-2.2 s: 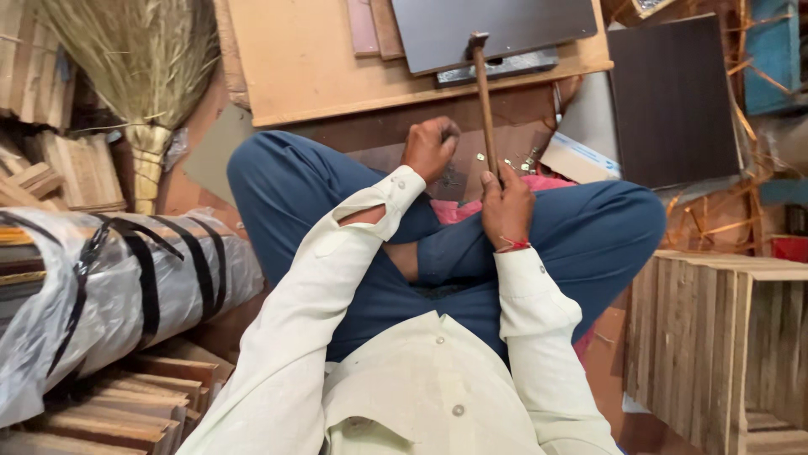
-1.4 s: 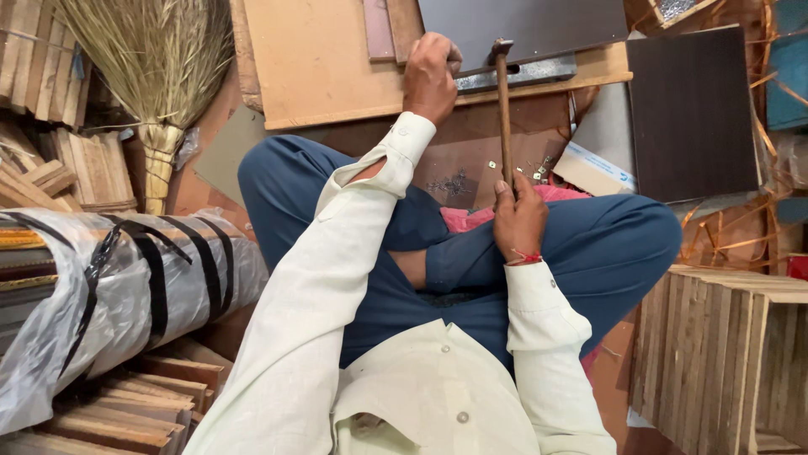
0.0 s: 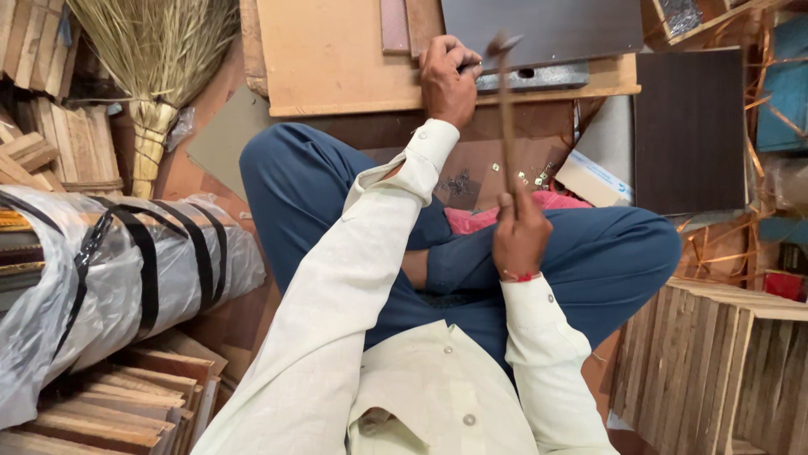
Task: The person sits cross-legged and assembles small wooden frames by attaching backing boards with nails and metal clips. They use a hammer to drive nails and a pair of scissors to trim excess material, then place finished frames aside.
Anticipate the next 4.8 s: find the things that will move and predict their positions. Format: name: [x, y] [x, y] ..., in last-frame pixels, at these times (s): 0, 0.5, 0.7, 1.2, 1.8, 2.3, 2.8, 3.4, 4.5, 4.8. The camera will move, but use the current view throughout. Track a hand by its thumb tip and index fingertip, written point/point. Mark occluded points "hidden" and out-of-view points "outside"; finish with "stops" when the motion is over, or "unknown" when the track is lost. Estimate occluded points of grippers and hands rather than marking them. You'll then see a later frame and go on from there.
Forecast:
wooden-handled hammer: [506, 116] [511, 116] [517, 108] [517, 113] [516, 121] [492, 127] [510, 122] [527, 103] [521, 111] [520, 111]
dark laminated backing board: [543, 27] [544, 19] [550, 23] [540, 19] [538, 12] [533, 8] [532, 7] [531, 11] [532, 8] [543, 41]
left hand: [479, 69]/[476, 63] [458, 60]/[452, 58] [457, 63]/[450, 60] [461, 62]/[450, 58] [483, 59]/[450, 56] [460, 53]/[453, 53] [464, 56]/[456, 54] [464, 56]/[456, 54] [475, 67]/[483, 62] [475, 63]/[476, 66]
right hand: [507, 193]/[515, 175] [511, 191]/[519, 174] [513, 190]/[522, 169] [516, 187]/[524, 168] [514, 189]/[519, 174] [526, 193]/[533, 168] [541, 182]/[547, 158] [554, 173]/[557, 152] [529, 181]/[529, 167] [526, 180]/[523, 171]

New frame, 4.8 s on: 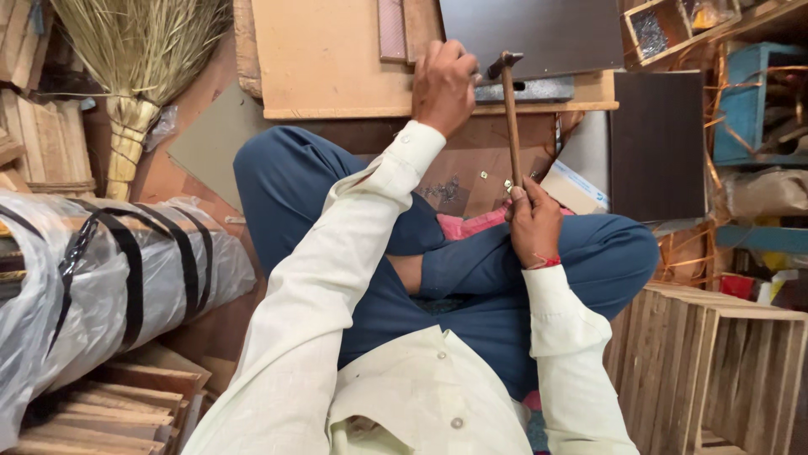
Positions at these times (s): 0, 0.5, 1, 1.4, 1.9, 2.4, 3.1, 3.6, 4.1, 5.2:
wooden-handled hammer: [511, 123] [511, 123] [511, 126] [511, 126] [513, 127] [510, 124] [508, 129] [538, 119] [528, 122] [440, 231]
dark laminated backing board: [533, 32] [533, 32] [533, 32] [533, 32] [533, 32] [533, 32] [545, 48] [544, 49] [540, 37] [557, 16]
left hand: [470, 74]/[470, 78] [459, 111]/[467, 104] [436, 142]/[440, 140] [439, 147]/[443, 145] [457, 75]/[467, 77] [460, 68]/[467, 65] [464, 78]/[466, 72] [456, 73]/[450, 78] [458, 74]/[452, 79] [492, 69]/[482, 70]
right hand: [516, 189]/[513, 180] [514, 189]/[509, 181] [513, 189]/[506, 181] [513, 188]/[506, 181] [512, 188]/[507, 181] [509, 189]/[505, 182] [511, 200]/[516, 181] [517, 200]/[527, 179] [517, 202]/[524, 184] [491, 194]/[480, 186]

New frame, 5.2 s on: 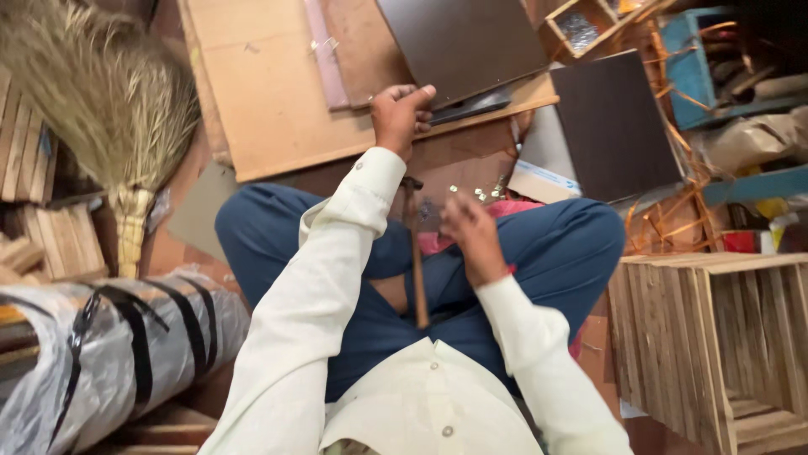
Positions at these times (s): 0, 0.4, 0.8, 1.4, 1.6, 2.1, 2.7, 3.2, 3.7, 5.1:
dark laminated backing board: [462, 38] [492, 45] [421, 71] [405, 62] [408, 63] [424, 40] [419, 39] [401, 33] [378, 62] [375, 72]
left hand: [431, 93]/[424, 96] [431, 104]/[426, 96] [303, 36]/[284, 5] [318, 102]/[312, 97] [322, 103]/[321, 99] [359, 103]/[352, 98] [355, 97]/[350, 97] [330, 95]/[325, 93] [292, 95]/[286, 88] [436, 194]/[438, 191]
right hand: [457, 204]/[449, 198] [497, 122]/[492, 113] [520, 148]/[516, 124] [494, 127]/[494, 114] [498, 117]/[499, 103] [520, 92]/[529, 81] [523, 89]/[531, 82] [503, 81]/[513, 71] [469, 94]/[478, 85] [462, 96]/[470, 89]

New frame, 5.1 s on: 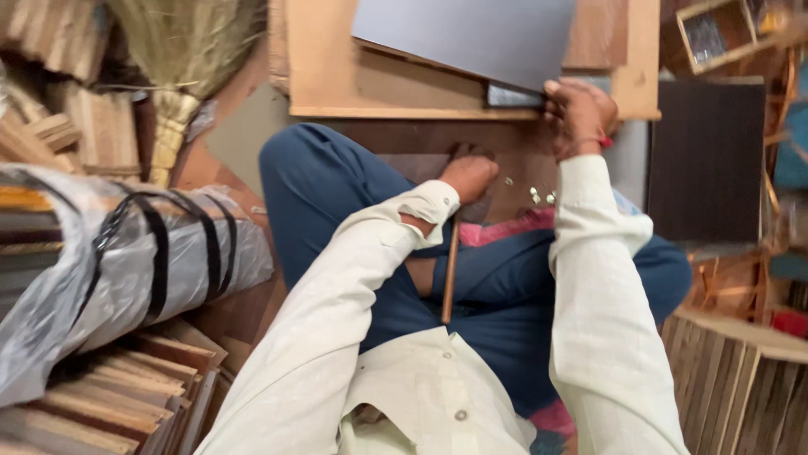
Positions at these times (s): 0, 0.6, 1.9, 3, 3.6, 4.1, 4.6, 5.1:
wooden-handled hammer: [452, 246] [452, 246] [452, 246] [452, 246] [466, 231] [595, 150] [559, 134] [559, 142]
dark laminated backing board: [465, 30] outside outside [458, 20] [456, 30] [455, 31] [452, 37] [455, 31]
left hand: [486, 181]/[489, 179] [505, 172]/[510, 169] [366, 22]/[365, 24] [527, 65]/[535, 65] [524, 74]/[529, 77] [526, 78]/[532, 81] [525, 75]/[531, 79] [527, 69]/[527, 73]
right hand: [551, 84]/[562, 78] [562, 75]/[572, 70] [558, 75]/[571, 65] [543, 81]/[555, 78] [464, 215]/[468, 203] [527, 215]/[527, 205] [531, 215]/[546, 192] [529, 215]/[532, 202]

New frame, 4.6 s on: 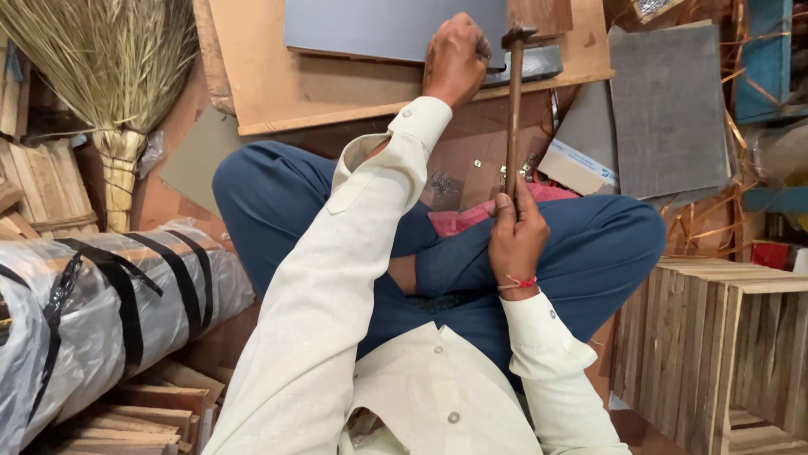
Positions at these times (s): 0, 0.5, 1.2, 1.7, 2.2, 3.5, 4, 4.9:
wooden-handled hammer: [514, 111] [515, 119] [523, 99] [495, 118] [500, 126] [506, 138] [505, 134] [495, 126]
dark laminated backing board: [394, 25] [396, 18] [395, 16] [397, 9] outside [465, 26] stops
left hand: [476, 52]/[482, 56] [477, 45]/[477, 50] [463, 28]/[466, 30] [466, 24]/[469, 27] [435, 24]/[435, 11] [430, 151]/[436, 146] [448, 161]/[445, 159] [454, 49]/[461, 52]
right hand: [503, 194]/[514, 169] [501, 195]/[502, 181] [506, 195]/[518, 172] [493, 193]/[501, 176] [494, 183]/[492, 180] [501, 189]/[488, 177] [495, 188]/[484, 177] [485, 189]/[481, 177]

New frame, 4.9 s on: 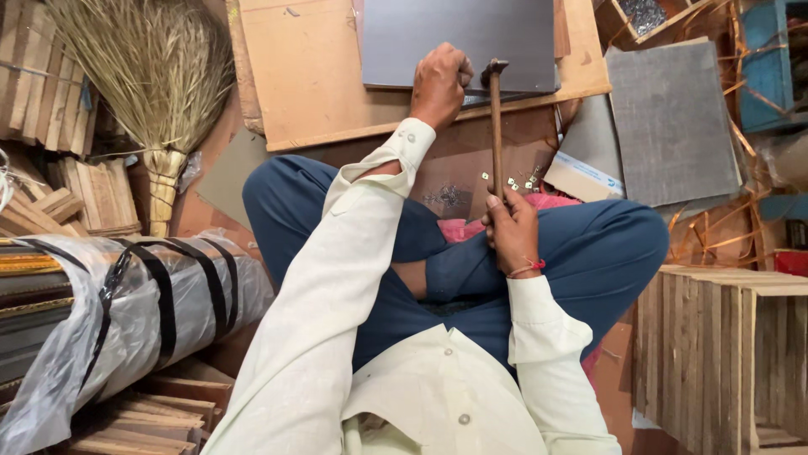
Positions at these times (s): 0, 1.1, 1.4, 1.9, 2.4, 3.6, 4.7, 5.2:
dark laminated backing board: [458, 35] [450, 43] [451, 45] [444, 38] [438, 36] [484, 81] stops
left hand: [458, 70]/[464, 73] [458, 78]/[468, 78] [458, 78]/[467, 78] [448, 75]/[454, 74] [451, 72]/[456, 71] [444, 143]/[452, 130] [430, 119]/[442, 110] [441, 74]/[442, 76]
right hand: [491, 198]/[487, 187] [495, 205]/[499, 191] [492, 204]/[494, 195] [499, 201]/[505, 184] [500, 200]/[505, 184] [495, 201]/[490, 191] stops

